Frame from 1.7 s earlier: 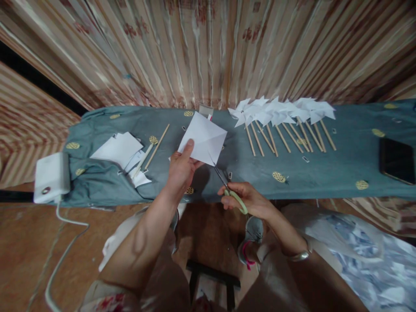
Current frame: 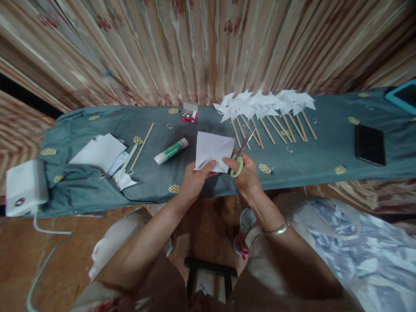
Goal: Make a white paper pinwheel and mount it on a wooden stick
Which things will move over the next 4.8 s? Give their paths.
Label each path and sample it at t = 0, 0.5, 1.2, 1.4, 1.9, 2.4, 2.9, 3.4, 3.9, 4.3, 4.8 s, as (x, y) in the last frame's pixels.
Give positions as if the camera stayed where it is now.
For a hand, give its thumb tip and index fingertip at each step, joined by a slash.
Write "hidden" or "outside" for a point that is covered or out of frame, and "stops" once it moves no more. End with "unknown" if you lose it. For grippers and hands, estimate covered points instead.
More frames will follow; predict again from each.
white paper square with diagonal creases: (214, 152) (210, 151) (195, 140) (197, 140) (197, 141) (196, 141) (200, 143) stops
scissors with pale green handles: (239, 156) (234, 161) (215, 186) (215, 184) (215, 184) (214, 182) (216, 181) stops
left hand: (219, 160)/(214, 159) (215, 159)/(211, 155) (200, 148)/(196, 148) (202, 149)/(198, 148) (201, 150)/(198, 149) (200, 150)/(197, 148) (205, 154)/(201, 152) (205, 155)/(202, 152) (207, 156)/(203, 153) stops
right hand: (223, 157)/(228, 152) (217, 164)/(221, 161) (205, 195)/(205, 193) (205, 194)/(205, 192) (204, 192)/(205, 192) (204, 192)/(205, 191) (204, 190)/(207, 190) (205, 190)/(208, 190) stops

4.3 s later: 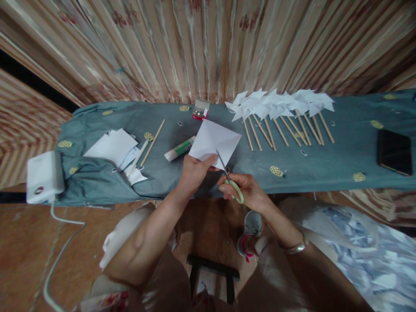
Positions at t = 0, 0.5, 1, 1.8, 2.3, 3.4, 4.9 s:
white paper square with diagonal creases: (215, 143) (215, 143) (213, 141) (233, 166) (233, 162) (257, 142) (205, 134)
scissors with pale green handles: (229, 179) (229, 179) (228, 181) (261, 160) (256, 158) (279, 143) (227, 178)
left hand: (221, 155)/(215, 153) (221, 156)/(216, 152) (217, 153)/(213, 150) (224, 173)/(226, 167) (232, 169)/(232, 165) (231, 163)/(231, 167) (200, 136)/(210, 133)
right hand: (217, 189)/(220, 189) (217, 189)/(221, 190) (218, 191)/(219, 191) (244, 168)/(247, 156) (237, 164)/(240, 154) (258, 141)/(263, 139) (216, 186)/(214, 182)

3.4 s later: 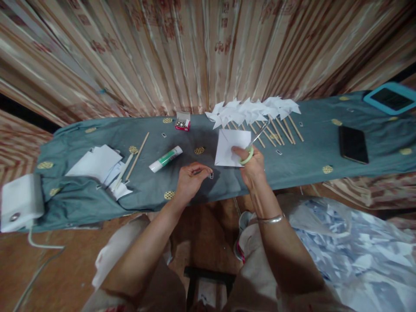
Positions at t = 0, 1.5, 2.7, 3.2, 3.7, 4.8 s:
white paper square with diagonal creases: (232, 148) (185, 144) (187, 147) (189, 148) stops
scissors with pale green handles: (251, 147) (207, 184) (206, 183) stops
left hand: (211, 169)/(212, 173) (180, 148)/(191, 143) (182, 146)/(190, 143) (185, 149)/(193, 146) (186, 151)/(195, 148) (187, 152)/(195, 148)
right hand: (232, 147)/(238, 144) (196, 192)/(197, 189) (195, 193)/(199, 189) stops

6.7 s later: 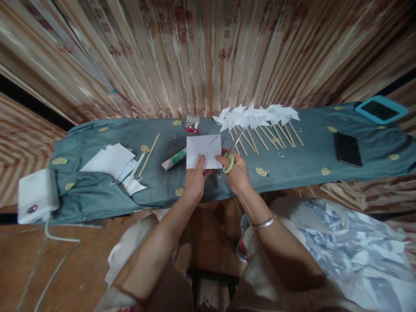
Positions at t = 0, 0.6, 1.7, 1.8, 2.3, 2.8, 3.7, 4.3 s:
white paper square with diagonal creases: (204, 152) (197, 147) (202, 150) (202, 150) (202, 151) (200, 150) (206, 154) (206, 154)
scissors with pale green handles: (231, 154) (221, 185) stops
left hand: (205, 154)/(204, 150) (194, 151)/(197, 148) (200, 152)/(202, 149) (200, 152)/(201, 150) (200, 154)/(202, 149) (199, 154)/(202, 148) (204, 158)/(206, 150) (205, 158)/(208, 152)
right hand: (216, 155)/(220, 152) (214, 193)/(211, 190) (215, 194)/(214, 193) stops

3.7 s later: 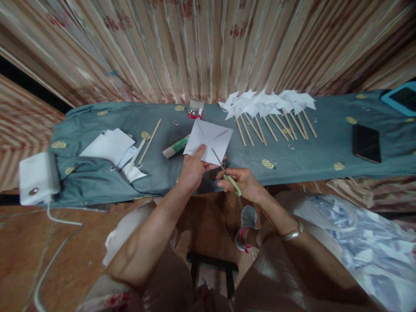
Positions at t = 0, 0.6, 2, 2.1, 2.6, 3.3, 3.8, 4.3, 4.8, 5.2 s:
white paper square with diagonal creases: (209, 142) (209, 143) (209, 143) (210, 143) (200, 140) (213, 155) stops
scissors with pale green handles: (226, 173) (226, 174) (226, 173) (227, 173) (241, 180) (257, 153) (254, 150) (256, 153) stops
left hand: (207, 145)/(209, 138) (208, 146)/(211, 140) (209, 145)/(211, 139) (209, 145)/(211, 139) (199, 143)/(201, 138) (218, 163)/(225, 167) (213, 167)/(219, 160) (217, 170)/(217, 158) (214, 171)/(214, 157) (212, 167)/(212, 155)
right hand: (216, 185)/(219, 183) (216, 184)/(219, 183) (216, 184)/(220, 183) (215, 184)/(220, 182) (233, 195)/(235, 190) (261, 161)/(260, 147) (260, 156)/(261, 144) (227, 155)/(221, 150) (222, 159)/(219, 149) (222, 158)/(220, 149)

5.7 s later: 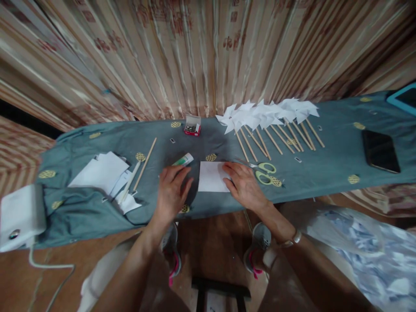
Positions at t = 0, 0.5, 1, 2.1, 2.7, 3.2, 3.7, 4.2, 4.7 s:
green and white glue stick: (181, 163) (182, 165) (219, 173) (241, 159) (230, 160) (226, 159) (223, 161) (222, 163) (225, 163)
white glue stick cap: (166, 177) (168, 177) (201, 187) (178, 178) stops
left hand: (191, 179)/(191, 169) (178, 174)/(177, 169) (217, 185)/(215, 191) (227, 206)/(225, 182) (228, 208)/(225, 184) stops
right hand: (225, 179)/(221, 168) (224, 179)/(222, 167) (218, 176)/(217, 177) (225, 166)/(229, 162) (215, 172)/(224, 168) (212, 172)/(219, 167) (210, 175)/(217, 170) (211, 178)/(216, 172) (213, 178)/(218, 173)

